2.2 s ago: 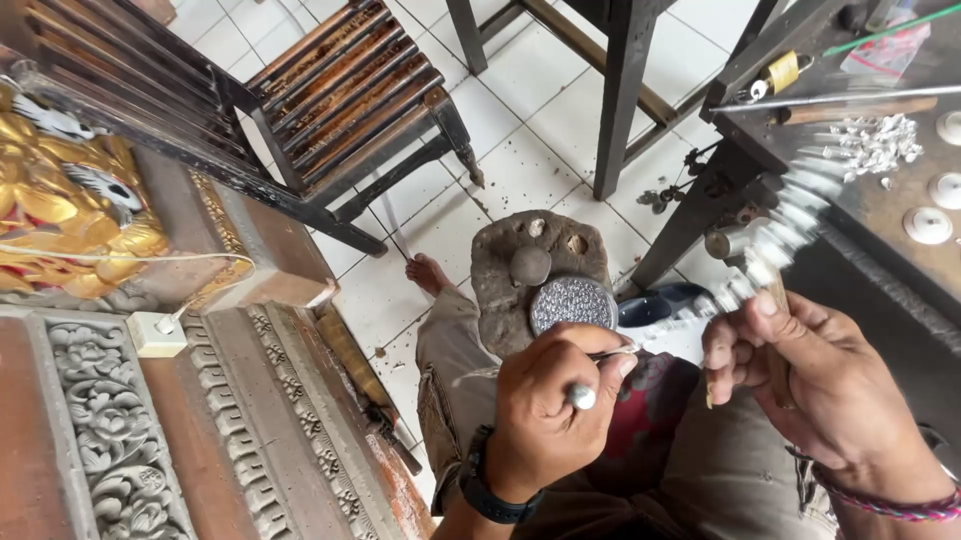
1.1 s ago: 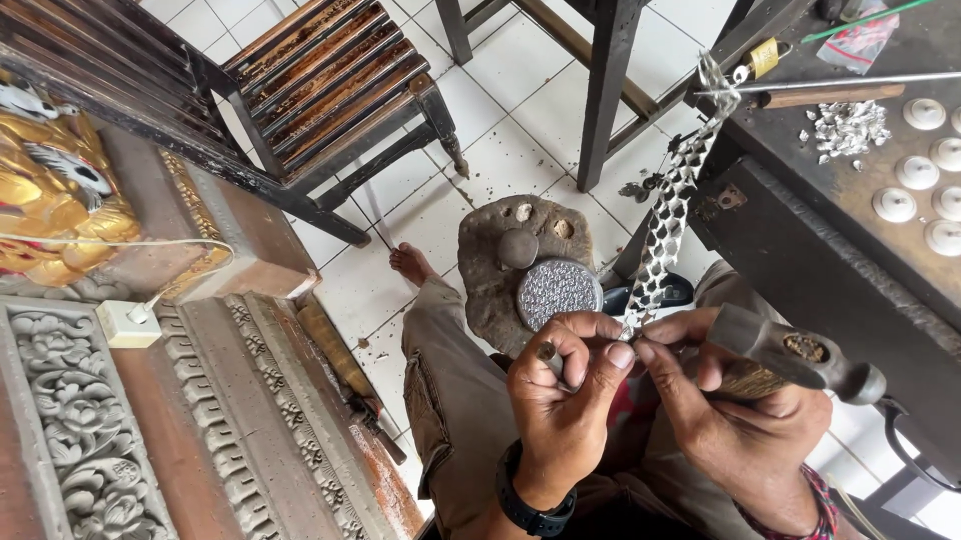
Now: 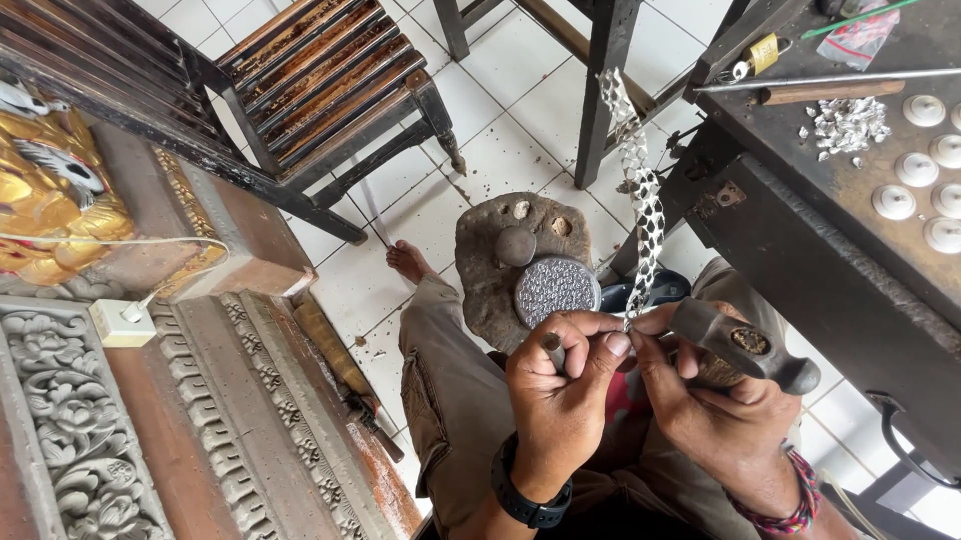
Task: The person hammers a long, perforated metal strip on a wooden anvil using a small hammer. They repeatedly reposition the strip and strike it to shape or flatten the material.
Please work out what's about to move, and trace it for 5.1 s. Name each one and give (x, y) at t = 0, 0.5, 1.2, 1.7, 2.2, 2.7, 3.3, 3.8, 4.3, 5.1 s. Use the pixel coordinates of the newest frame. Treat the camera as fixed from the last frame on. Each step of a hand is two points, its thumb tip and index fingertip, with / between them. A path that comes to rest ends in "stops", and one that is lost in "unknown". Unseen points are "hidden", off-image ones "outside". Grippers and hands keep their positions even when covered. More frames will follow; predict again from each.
long perforated metal strip: (647, 240) (647, 248) (732, 291) (619, 271) (638, 280) (594, 264) (585, 298) (589, 309) stops
small wooden-handled hammer: (736, 353) (759, 308) (817, 266) (839, 421) (827, 320) (729, 315) (664, 306) (657, 305) (660, 308) (663, 311)
steel punch rod: (554, 349) (551, 344) (582, 367) hidden hidden hidden (529, 285) (525, 249) (542, 261) (571, 276)
left hand: (616, 337)/(577, 376) (612, 334)/(575, 370) (628, 354)/(593, 379) (565, 284)/(569, 308) (637, 317)/(618, 311) (617, 343)/(608, 324) (572, 285)/(539, 306) (528, 257)/(544, 259) (528, 249)/(543, 252) (579, 284)/(583, 265)
right hand: (644, 325)/(647, 324) (656, 328)/(698, 354) (671, 337)/(751, 349) (794, 393)/(781, 418) (755, 316)/(722, 298) (649, 347)/(700, 361) (596, 332)/(642, 343) (590, 325)/(628, 344) (594, 330)/(630, 349) (597, 331)/(628, 349)

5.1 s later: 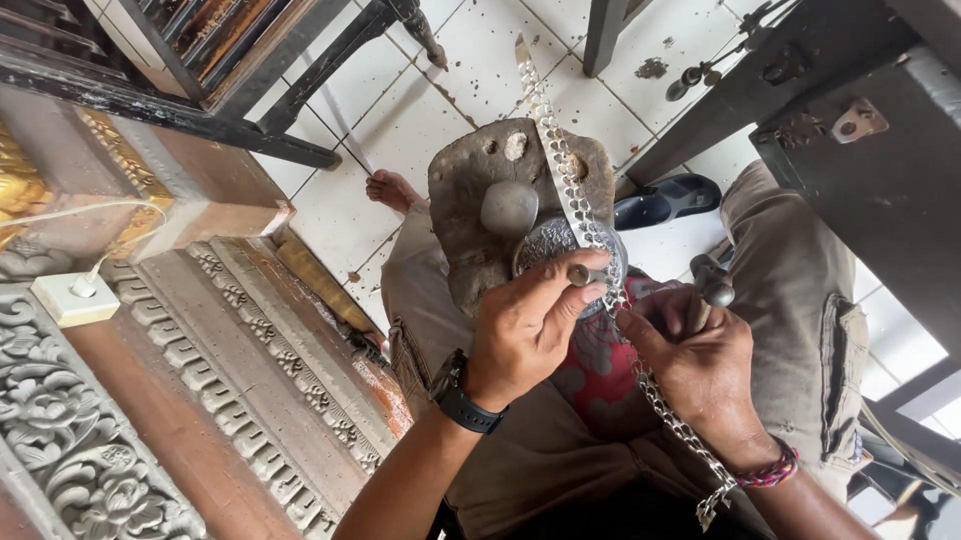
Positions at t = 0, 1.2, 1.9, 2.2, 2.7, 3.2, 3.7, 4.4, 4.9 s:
small wooden-handled hammer: (709, 288) (708, 293) (709, 293) (709, 291) (710, 291) (718, 289) (650, 318) (683, 246) (682, 242)
steel punch rod: (587, 276) (592, 294) (578, 284) (589, 292) (593, 293) (616, 302) (615, 302) (613, 302) (597, 283)
left hand: (599, 286)/(604, 260) (601, 299)/(615, 277) (594, 288)/(592, 264) (605, 298)/(607, 274) (607, 300)/(611, 277) (608, 302)/(620, 282) (607, 306)/(619, 277) (617, 305)/(630, 287) (606, 294)/(611, 273)
right hand: (618, 312)/(659, 339) (618, 314)/(672, 344) (619, 312)/(666, 338) (628, 314)/(668, 339) (624, 312)/(669, 338) (696, 315)/(732, 334) (692, 381)/(694, 332) (633, 292)/(664, 295) (630, 290)/(651, 293)

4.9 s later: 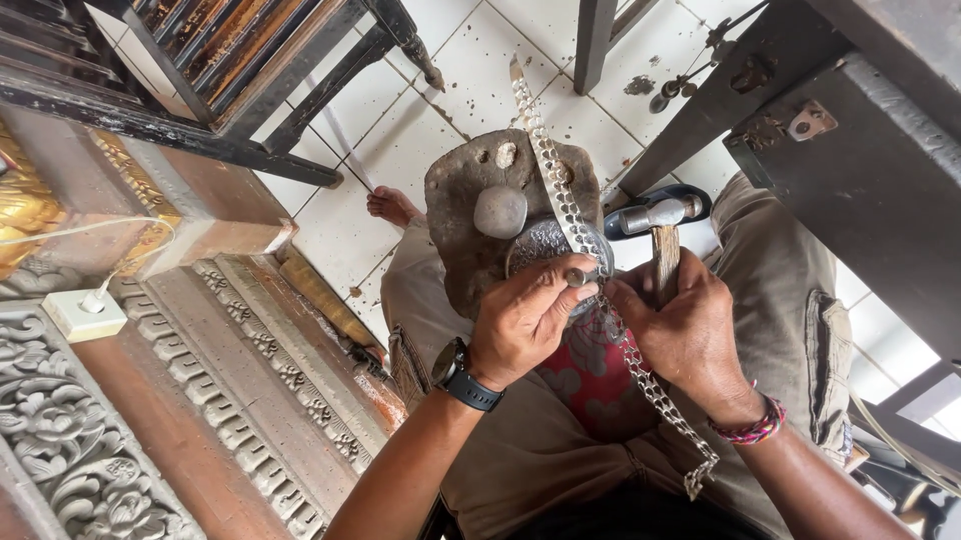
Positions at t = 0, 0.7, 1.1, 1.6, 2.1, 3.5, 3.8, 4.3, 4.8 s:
long perforated metal strip: (604, 293) (604, 283) (594, 290) (590, 295) (597, 295) (640, 282) (685, 305) (700, 349) (696, 354)
small wooden-handled hammer: (662, 240) (704, 243) (619, 294) (873, 290) (632, 278) (706, 240) (760, 282) (773, 335) (771, 342)
steel punch rod: (581, 276) (603, 295) (599, 290) (594, 284) hidden (561, 294) (592, 291) (612, 306) (621, 288)
left hand: (589, 286)/(593, 266) (599, 297)/(606, 273) (594, 299)/(597, 268) (599, 295)/(597, 265) (600, 302)/(601, 277) (569, 287)/(567, 281) (562, 274)/(590, 276) (593, 287)/(601, 286) (575, 276)/(611, 278)
right hand: (616, 286)/(636, 288) (700, 298)/(707, 292) (675, 357)/(658, 309) (821, 326)/(813, 297) (693, 361)/(670, 291) (645, 304)/(681, 311) (695, 340)/(734, 344) (713, 383)/(751, 397) (709, 391)/(751, 410)

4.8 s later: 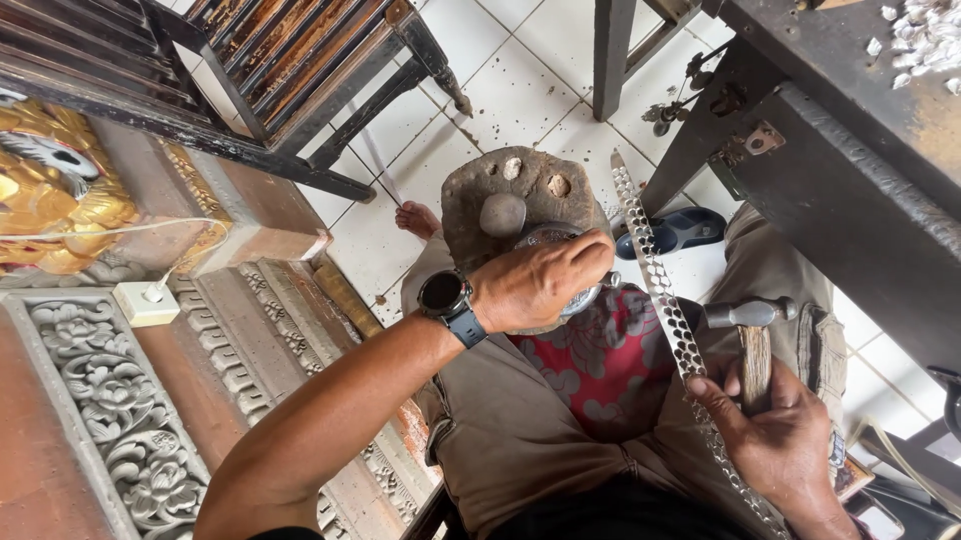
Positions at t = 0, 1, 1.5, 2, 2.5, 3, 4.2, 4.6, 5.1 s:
steel punch rod: (610, 279) (570, 229) (557, 257) (571, 266) (599, 276) (585, 232) (572, 271) (595, 278) (596, 230)
left hand: (570, 268)/(601, 270) (564, 240)/(573, 245) (556, 260)/(565, 247) (577, 275)/(583, 262) (595, 287)/(604, 255) (584, 250)/(579, 246) (579, 282)/(585, 263) (590, 289)/(600, 255) (598, 242)/(585, 248)

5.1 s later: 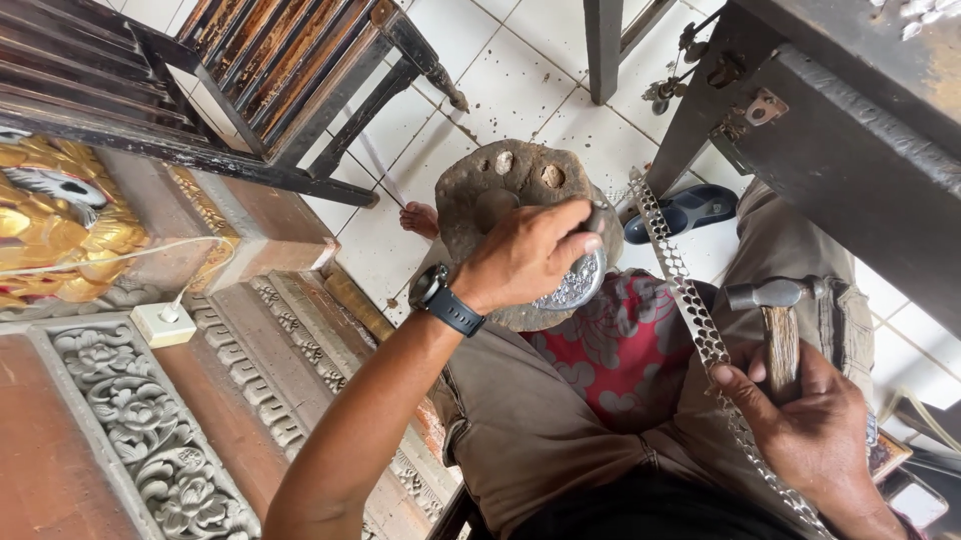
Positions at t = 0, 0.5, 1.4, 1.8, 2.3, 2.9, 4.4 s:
long perforated metal strip: (710, 348) (714, 354) (735, 377) (732, 352) (728, 333) (715, 329) (741, 359)
small wooden-handled hammer: (779, 321) (780, 321) (786, 338) (782, 306) (792, 292) (775, 289) (787, 303)
steel punch rod: (592, 222) (562, 279) (612, 272) (603, 281) (554, 271) (581, 272) outside
left hand: (594, 235)/(582, 241) (574, 279)/(576, 266) (595, 284)/(599, 267) (598, 275)/(589, 274) (567, 274)/(563, 261) (580, 277)/(578, 263) outside
right hand: (722, 371)/(753, 383) (724, 372)/(760, 384) (745, 404)/(784, 421) (740, 368)/(787, 387) (742, 353)/(782, 362) (729, 346)/(767, 356) (743, 371)/(782, 381)

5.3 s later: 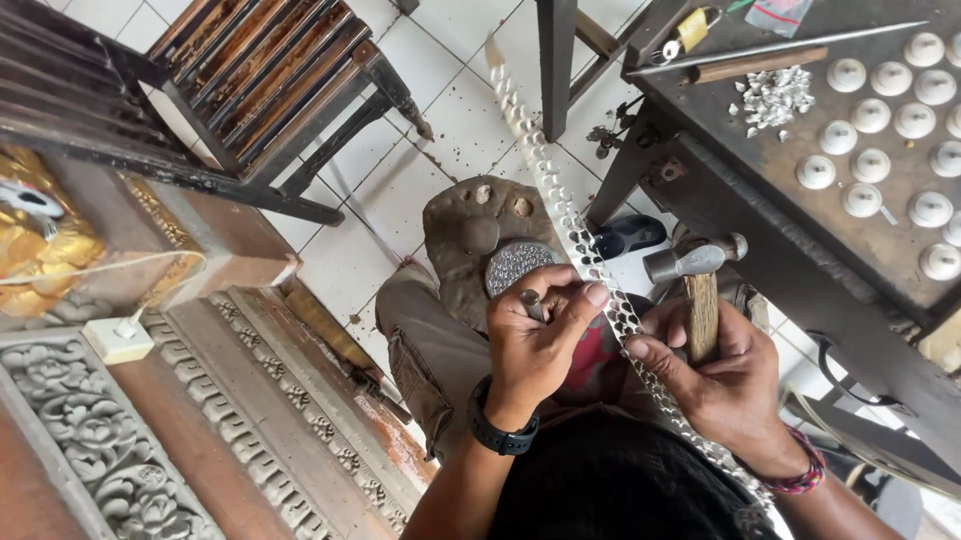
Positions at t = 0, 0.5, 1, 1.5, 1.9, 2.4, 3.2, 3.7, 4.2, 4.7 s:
long perforated metal strip: (622, 318) (570, 296) (603, 293) (721, 249) (667, 220) (672, 269) (695, 283) (797, 279) (750, 254) (741, 257)
small wooden-handled hammer: (700, 288) (774, 270) (727, 325) (762, 310) (788, 294) (886, 395) hidden hidden (844, 419) hidden
steel punch rod: (533, 305) (506, 317) (556, 336) (445, 306) (449, 289) hidden hidden hidden hidden hidden
round pitted metal disc: (524, 273) (524, 273) (524, 273) (524, 273) (524, 273) (524, 273) (522, 279) (520, 282) (522, 284) (488, 289)
left hand: (597, 291)/(588, 285) (565, 297)/(559, 297) (599, 327)/(592, 314) (474, 290)/(459, 312) (465, 286)/(469, 293) (651, 116)/(663, 108) outside/(866, 3) (556, 287)/(491, 270) (549, 303)/(506, 264) (481, 309)/(458, 296)
right hand: (633, 346)/(678, 347) (721, 307)/(727, 302) (634, 349)/(685, 377) (710, 311)/(733, 319) (680, 311)/(734, 339) (729, 392)/(834, 363) (771, 396)/(842, 433) (775, 376)/(786, 376) (747, 387)/(815, 429) (738, 377)/(757, 379)

